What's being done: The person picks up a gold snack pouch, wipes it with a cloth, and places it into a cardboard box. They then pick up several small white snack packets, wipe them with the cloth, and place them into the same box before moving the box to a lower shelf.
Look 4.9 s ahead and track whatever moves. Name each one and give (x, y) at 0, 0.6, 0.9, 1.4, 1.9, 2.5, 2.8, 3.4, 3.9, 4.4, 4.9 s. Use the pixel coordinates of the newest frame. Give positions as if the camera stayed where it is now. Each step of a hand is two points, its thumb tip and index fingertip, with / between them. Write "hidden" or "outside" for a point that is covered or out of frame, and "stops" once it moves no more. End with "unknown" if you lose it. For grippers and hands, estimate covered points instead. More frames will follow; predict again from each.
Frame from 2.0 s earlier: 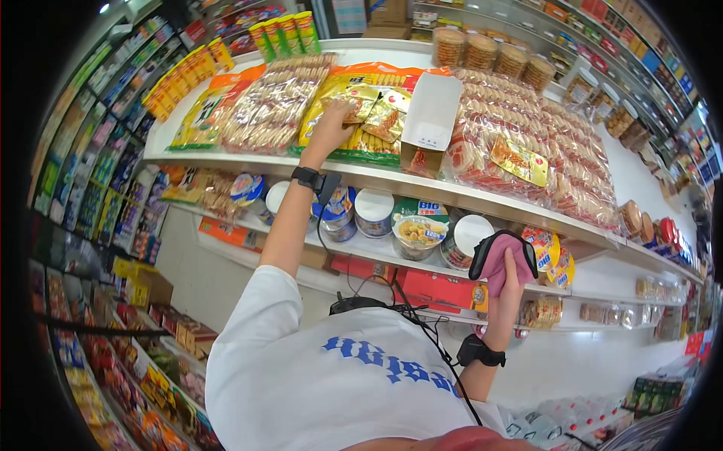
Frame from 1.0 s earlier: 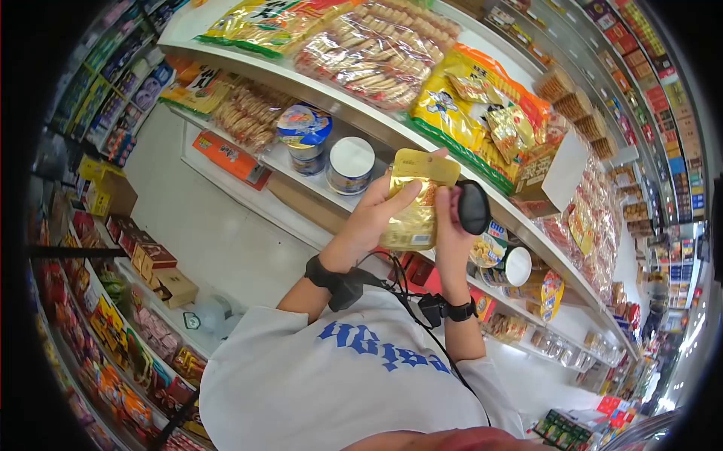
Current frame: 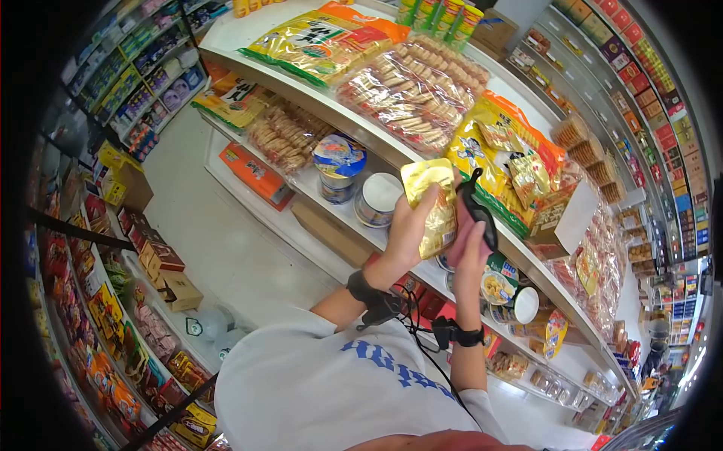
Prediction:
pink cloth with black trim: (472, 219) (438, 254) (467, 230) (495, 255) (544, 294) (589, 282) (574, 308) (575, 320) (542, 270) (521, 225) (530, 268)
gold snack pouch: (433, 205) (443, 182) (428, 203) (474, 210) (492, 238) (589, 256) stops
gold snack pouch: (529, 178) (529, 178) (529, 178) (529, 178) (529, 178) (529, 178) (527, 173) (556, 281) (486, 237) (500, 204) (497, 221)
left hand: (435, 183)/(446, 173) (429, 191)/(448, 177) (425, 187)/(445, 187) (480, 222)/(477, 203) (509, 240)/(508, 240) (525, 207)/(521, 198) (533, 212)/(542, 201) (553, 314)/(558, 292) (508, 239)/(514, 225) (498, 205)/(518, 203) (518, 220)/(510, 191)
right hand: (475, 221)/(463, 207) (419, 262)/(429, 219) (445, 237)/(458, 210) (481, 260)/(502, 235) (530, 293)/(529, 288) (584, 292)/(599, 276) (565, 316)/(578, 310) (580, 302)/(573, 303) (550, 263)/(540, 260) (501, 240)/(526, 207) (511, 252)/(516, 231)

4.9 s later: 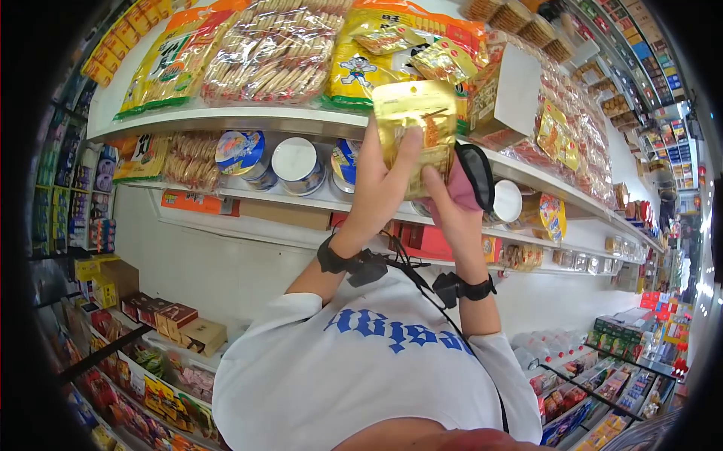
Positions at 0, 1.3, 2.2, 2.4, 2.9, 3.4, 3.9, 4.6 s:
pink cloth with black trim: (469, 179) (487, 183) (587, 165) (589, 186) (558, 204) (518, 239) (409, 260) (395, 259)
gold snack pouch: (416, 133) (458, 153) (563, 128) stops
gold snack pouch: (443, 62) (443, 62) (443, 62) (436, 63) (509, 85) (506, 215) (445, 210) (346, 204)
left hand: (416, 132)/(395, 98) (457, 173)/(459, 132) (467, 101)/(466, 83) (446, 93)/(460, 74) (543, 138)/(533, 123) (537, 268)/(532, 220) (379, 290)/(402, 228) (326, 292)/(276, 246)
right hand: (433, 170)/(431, 141) (478, 180)/(464, 157) (581, 158)/(577, 155) (590, 181)/(590, 176) (566, 203)/(553, 192) (495, 241)/(495, 225) (398, 299)/(397, 243) (354, 263)/(362, 220)

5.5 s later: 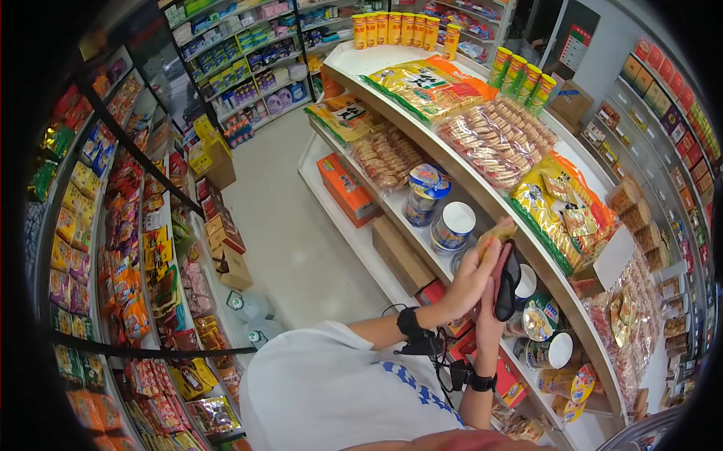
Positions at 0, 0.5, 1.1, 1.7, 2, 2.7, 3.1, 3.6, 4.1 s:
pink cloth with black trim: (505, 280) (520, 298) (516, 304) (517, 315) (589, 356) (602, 354) (597, 345) (537, 314) (480, 258)
gold snack pouch: (497, 237) (520, 258) (489, 260) (487, 273) (590, 309) (632, 307) stops
gold snack pouch: (578, 221) (578, 221) (578, 221) (578, 221) (578, 221) (575, 220) (591, 206) (513, 282) hidden
left hand: (499, 242)/(508, 225) (511, 271)/(509, 239) (507, 247)/(511, 247) (511, 264)/(512, 273) (523, 260)/(524, 268) (570, 241)/(580, 229) (595, 228)/(592, 220) (527, 291)/(521, 268) (457, 240)/(485, 243)
right hand: (487, 283)/(493, 272) (493, 308)/(514, 294) (494, 292)/(504, 282) (505, 303)/(509, 297) (592, 337)/(591, 337) (606, 351)/(609, 344) (602, 346)/(599, 337) (522, 303)/(522, 304) (466, 274)/(482, 235)

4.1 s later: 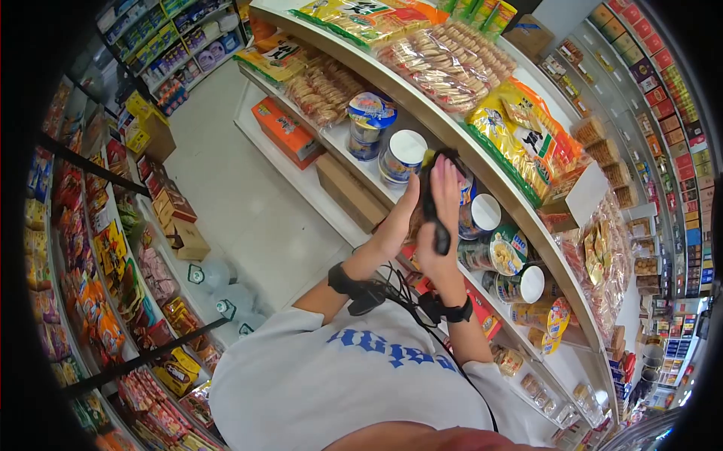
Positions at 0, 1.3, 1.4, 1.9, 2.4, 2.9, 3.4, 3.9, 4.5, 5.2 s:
pink cloth with black trim: (438, 197) (526, 279) (522, 288) (554, 304) (552, 291) (538, 289) (522, 233) (486, 196) (551, 272) (551, 317)
gold snack pouch: hidden (518, 262) (514, 265) (557, 265) (598, 251) stops
gold snack pouch: (521, 114) (521, 114) (521, 114) (521, 114) (520, 114) (498, 108) (513, 197) (516, 183) (543, 240) (561, 282)
left hand: (408, 177)/(442, 177) (562, 264)/(559, 241) (552, 266)/(545, 256) (557, 285)/(549, 286) (544, 157)/(540, 146) (528, 108)/(524, 104) (488, 160)/(497, 150) (493, 157)/(503, 158) (567, 275)/(572, 259) (585, 325)/(584, 320)
right hand: (423, 218)/(439, 169) (540, 294)/(556, 266) (535, 304)/(543, 283) (581, 315)/(585, 299) (569, 296)/(575, 288) (561, 285)/(565, 276) (519, 185)/(525, 177) (472, 183)/(503, 160) (572, 288)/(590, 271) (559, 360)/(588, 341)

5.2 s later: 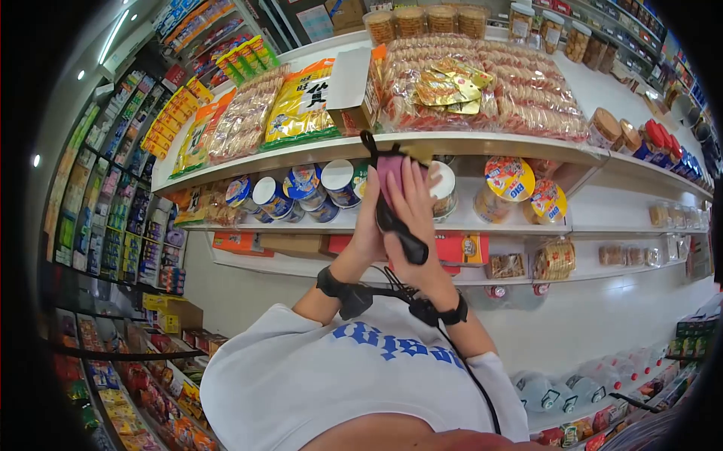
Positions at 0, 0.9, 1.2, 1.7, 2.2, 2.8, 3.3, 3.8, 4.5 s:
pink cloth with black trim: (395, 194) (378, 190) (355, 223) (529, 109) (513, 81) stops
gold snack pouch: (439, 80) (439, 80) (439, 80) (439, 80) (439, 80) (439, 80) (434, 86) (320, 135) (326, 147)
gold snack pouch: (463, 72) (463, 72) (463, 72) (463, 72) (463, 72) (463, 72) (463, 72) (463, 72) (439, 69)
gold snack pouch: (447, 87) (447, 87) (447, 87) (447, 87) (436, 94) (372, 150) (337, 152) hidden hidden
gold snack pouch: (416, 153) (331, 176) (318, 193) (288, 185) (339, 194) (353, 170) hidden hidden hidden
left hand: (369, 168)/(417, 158) (309, 168)/(319, 168) (294, 177)/(306, 177) (267, 173)/(275, 168) (329, 163)/(337, 157) (352, 117)/(364, 113) (314, 131)/(334, 116) (284, 110)/(311, 95) (290, 112)/(313, 101)
right hand: (380, 229)/(398, 173) (328, 185)/(335, 180) (305, 212)/(314, 200) (466, 88)/(479, 90) (438, 107)/(434, 78) (393, 148)/(381, 136) (427, 85)/(429, 78) (315, 160)/(305, 150) (413, 73)/(409, 61)

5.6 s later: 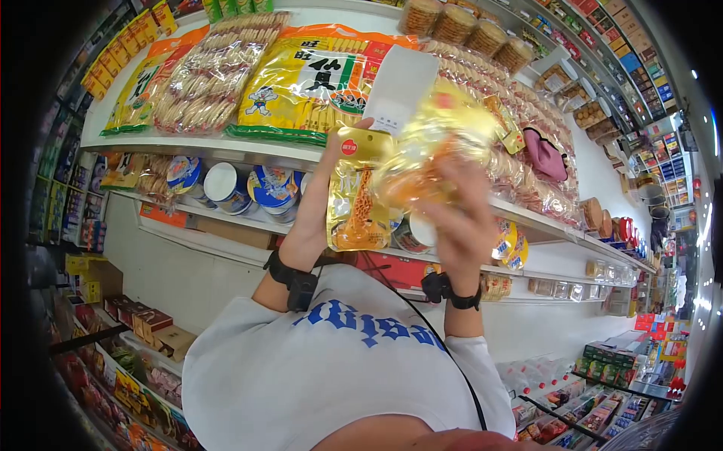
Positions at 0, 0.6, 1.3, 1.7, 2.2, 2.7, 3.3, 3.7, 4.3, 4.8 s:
gold snack pouch: (508, 133) (502, 120) (395, 184) (349, 195) (379, 172) (403, 173) (404, 148) (403, 150) (370, 130) (384, 133)
left hand: (331, 134)/(364, 121) (352, 170)/(360, 126) (332, 135)/(381, 141) (349, 167)/(352, 114) (384, 162)/(353, 91) (396, 159)/(390, 140) (396, 115)/(309, 59) (391, 115)/(342, 76) (369, 103)/(318, 68) (377, 138)/(370, 106)
right hand: (434, 205)/(425, 193) (490, 134)/(494, 127) (441, 195)/(436, 185) (398, 213)/(384, 182) (382, 194)/(400, 156) (428, 181)/(448, 155) (396, 175)/(418, 151) (393, 169)/(416, 151) (393, 168)/(414, 137) (408, 168)/(415, 149)

